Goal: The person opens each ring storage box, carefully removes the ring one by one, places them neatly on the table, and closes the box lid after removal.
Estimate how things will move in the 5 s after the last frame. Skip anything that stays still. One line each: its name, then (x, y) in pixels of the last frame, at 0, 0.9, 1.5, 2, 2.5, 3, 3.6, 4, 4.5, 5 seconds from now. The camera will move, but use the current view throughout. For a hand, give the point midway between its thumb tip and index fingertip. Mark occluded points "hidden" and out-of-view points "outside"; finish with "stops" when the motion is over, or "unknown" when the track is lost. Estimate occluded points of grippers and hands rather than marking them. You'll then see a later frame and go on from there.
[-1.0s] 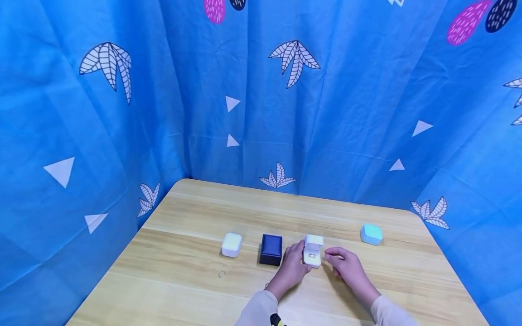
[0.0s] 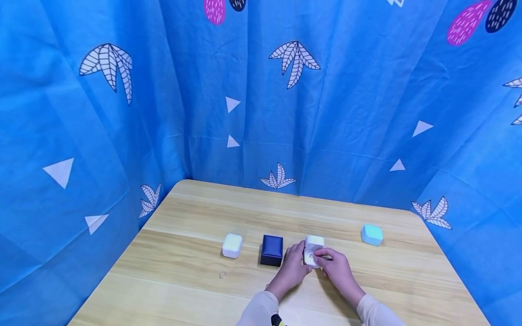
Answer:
thin metal ring: (312, 256) (312, 256) (313, 255) (316, 255) (317, 258) (317, 269) (312, 287) stops
right hand: (312, 258) (312, 257) (313, 257) (316, 256) (317, 258) (317, 270) (310, 286) stops

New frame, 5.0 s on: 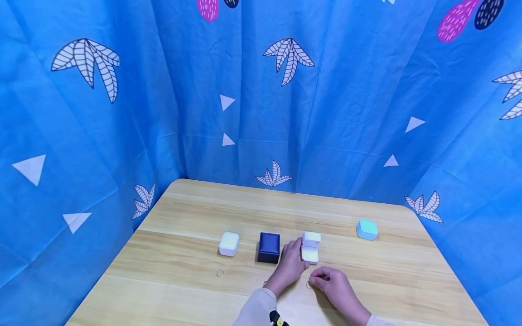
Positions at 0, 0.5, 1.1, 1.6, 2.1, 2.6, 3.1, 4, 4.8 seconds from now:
left hand: (303, 251) (303, 251) (303, 251) (303, 251) (303, 251) (302, 251) (303, 252) (303, 250) (320, 241)
right hand: (307, 281) (313, 256) (317, 234) (312, 235) (311, 236) (311, 240) (311, 249) (311, 251) (328, 240)

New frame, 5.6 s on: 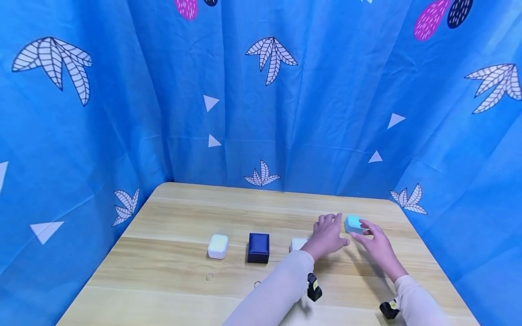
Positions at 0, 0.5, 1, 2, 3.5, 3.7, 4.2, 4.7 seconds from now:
turquoise ring box: (354, 225) (356, 225) (356, 224) (357, 227) (350, 247) (349, 248) (347, 251) (344, 255)
left hand: (344, 228) (350, 228) (350, 224) (351, 229) (344, 250) (343, 251) (341, 252) (339, 258)
right hand: (355, 226) (362, 227) (362, 225) (359, 228) (352, 250) (351, 251) (349, 254) (346, 257)

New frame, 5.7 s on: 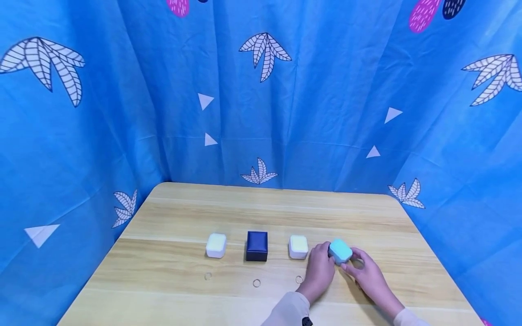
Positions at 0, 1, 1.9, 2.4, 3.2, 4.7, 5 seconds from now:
right hand: (344, 258) (343, 256) (344, 255) (344, 254) (349, 254) (341, 247) (342, 248)

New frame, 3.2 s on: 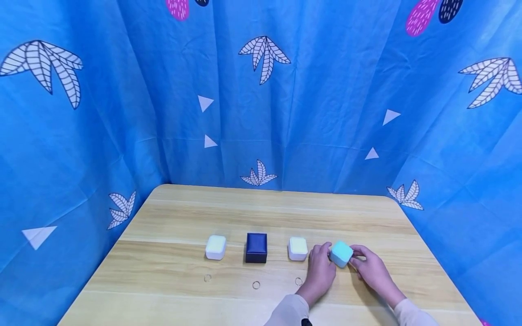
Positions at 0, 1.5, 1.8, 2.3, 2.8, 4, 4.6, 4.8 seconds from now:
right hand: (348, 255) (340, 249) (341, 250) (341, 254) (340, 254) (340, 246) (340, 241) (343, 240)

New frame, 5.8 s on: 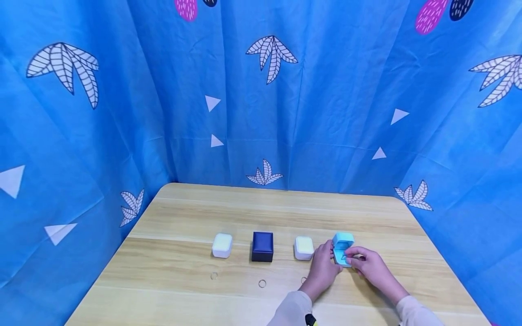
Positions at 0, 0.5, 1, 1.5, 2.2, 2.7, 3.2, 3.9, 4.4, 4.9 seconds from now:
thin metal ring: (343, 258) (344, 258) (344, 258) (345, 257) (348, 266) (349, 277) (349, 286) stops
right hand: (343, 258) (343, 259) (344, 257) (343, 254) (347, 266) (347, 277) (346, 284) (346, 284) (350, 249) (350, 236)

